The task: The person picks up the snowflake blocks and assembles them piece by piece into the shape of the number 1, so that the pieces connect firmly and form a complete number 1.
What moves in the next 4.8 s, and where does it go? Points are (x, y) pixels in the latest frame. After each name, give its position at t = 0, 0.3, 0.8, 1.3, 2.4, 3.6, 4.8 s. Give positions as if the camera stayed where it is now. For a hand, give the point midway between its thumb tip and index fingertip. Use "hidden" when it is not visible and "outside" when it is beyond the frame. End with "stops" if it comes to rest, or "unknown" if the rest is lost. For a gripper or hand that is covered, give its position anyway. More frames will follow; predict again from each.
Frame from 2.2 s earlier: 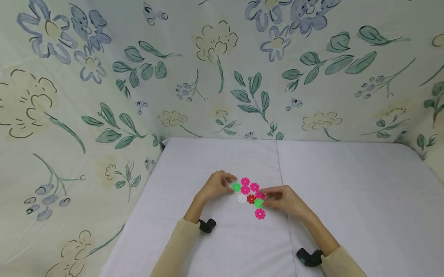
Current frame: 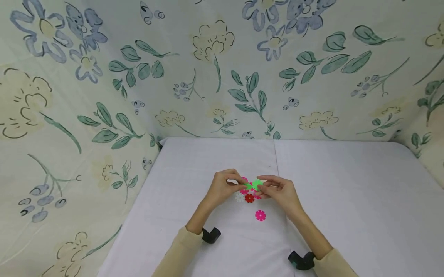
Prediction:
green snowflake block: (248, 186) (247, 184) (248, 184) (247, 185) (237, 186) (234, 185) (238, 186)
green snowflake block: (257, 184) (256, 184) (256, 184) (253, 185) (244, 187) (242, 186) (246, 188)
pink snowflake block: (260, 215) (260, 215) (260, 215) (260, 215) (260, 215) (261, 215) (256, 187)
right hand: (263, 183) (262, 183) (262, 182) (259, 183) (265, 196) (263, 217) (262, 188)

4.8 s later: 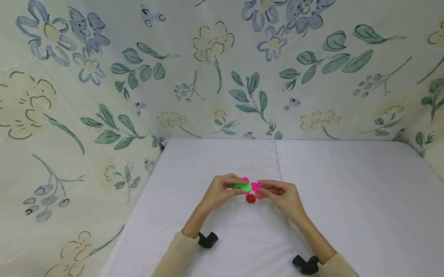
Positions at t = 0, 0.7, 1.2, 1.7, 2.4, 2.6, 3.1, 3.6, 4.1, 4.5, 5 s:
green snowflake block: (239, 186) hidden hidden hidden hidden hidden hidden (236, 188) (228, 187) stops
green snowflake block: (247, 188) (247, 189) (248, 190) (248, 189) (248, 187) (247, 187) (249, 190) (244, 188) (236, 187) stops
pink snowflake block: (257, 187) (254, 187) (254, 188) (254, 188) (254, 186) (253, 185) (254, 188) (253, 188) (243, 187) stops

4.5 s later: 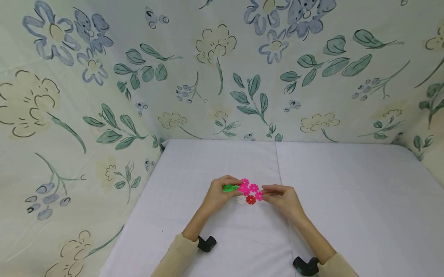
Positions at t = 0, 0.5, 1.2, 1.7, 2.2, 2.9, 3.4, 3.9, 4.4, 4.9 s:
left hand: (247, 188) (244, 188) (243, 188) (245, 189) (249, 190) (253, 190) (253, 188) (255, 188) (257, 190) (256, 192)

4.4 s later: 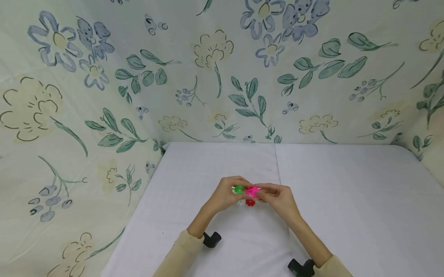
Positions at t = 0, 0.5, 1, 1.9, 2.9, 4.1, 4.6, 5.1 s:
green snowflake block: (239, 189) (236, 190) (232, 192) (221, 190) (224, 191) (227, 187) stops
pink snowflake block: (247, 189) (244, 191) (241, 193) (229, 190) (233, 191) (235, 188) stops
pink snowflake block: (253, 192) (252, 193) (248, 195) (235, 191) (239, 192) (242, 190) stops
left hand: (256, 192) (255, 194) (251, 195) (239, 192) (242, 192) (245, 190) (248, 191) (248, 193)

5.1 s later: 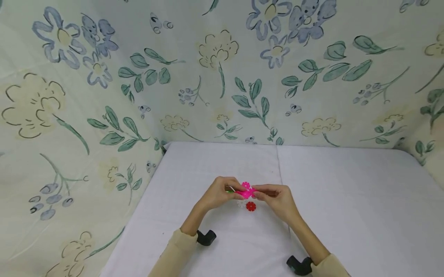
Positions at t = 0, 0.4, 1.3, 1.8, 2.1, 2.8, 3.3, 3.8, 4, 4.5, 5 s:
pink snowflake block: (239, 192) (240, 192) (236, 191) (228, 190) (225, 191) hidden hidden hidden hidden hidden hidden
pink snowflake block: (246, 193) (245, 194) (242, 192) (235, 191) (232, 193) (232, 194) (234, 195) (237, 194) stops
pink snowflake block: (252, 191) (251, 192) (249, 192) (242, 192) (239, 193) (239, 194) (241, 195) (244, 195) stops
red snowflake block: (250, 206) (250, 206) (250, 206) (250, 206) (250, 206) (251, 206) (253, 206) (252, 198) (252, 196) stops
right hand: (258, 192) (257, 193) (256, 192) (260, 195) (257, 200) (254, 205) (254, 208) (256, 199) (257, 195) stops

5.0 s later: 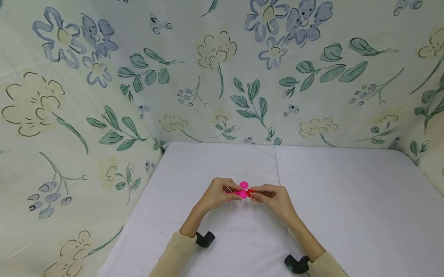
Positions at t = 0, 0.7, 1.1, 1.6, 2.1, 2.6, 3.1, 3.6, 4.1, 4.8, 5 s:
pink snowflake block: (236, 192) (237, 190) (235, 191) (232, 190) (222, 188) (217, 188) (218, 188) (219, 190) (220, 189) hidden hidden
pink snowflake block: (243, 194) (244, 192) (241, 191) (239, 191) (229, 189) (224, 189) (225, 189) (226, 190) (227, 189) (234, 188) (235, 189)
red snowflake block: (250, 193) (250, 191) (248, 192) (245, 192) (236, 189) (230, 189) (231, 189) (233, 191) (233, 190) (240, 190) (241, 190)
left hand: (247, 195) (248, 194) (250, 192) (250, 193) (239, 189) (234, 189) (234, 190) (236, 192) (237, 191) (243, 190) (244, 191)
right hand: (256, 194) (256, 191) (256, 190) (253, 190) (256, 188) (251, 191) (247, 194) (247, 196) (252, 195) (254, 188) (255, 189)

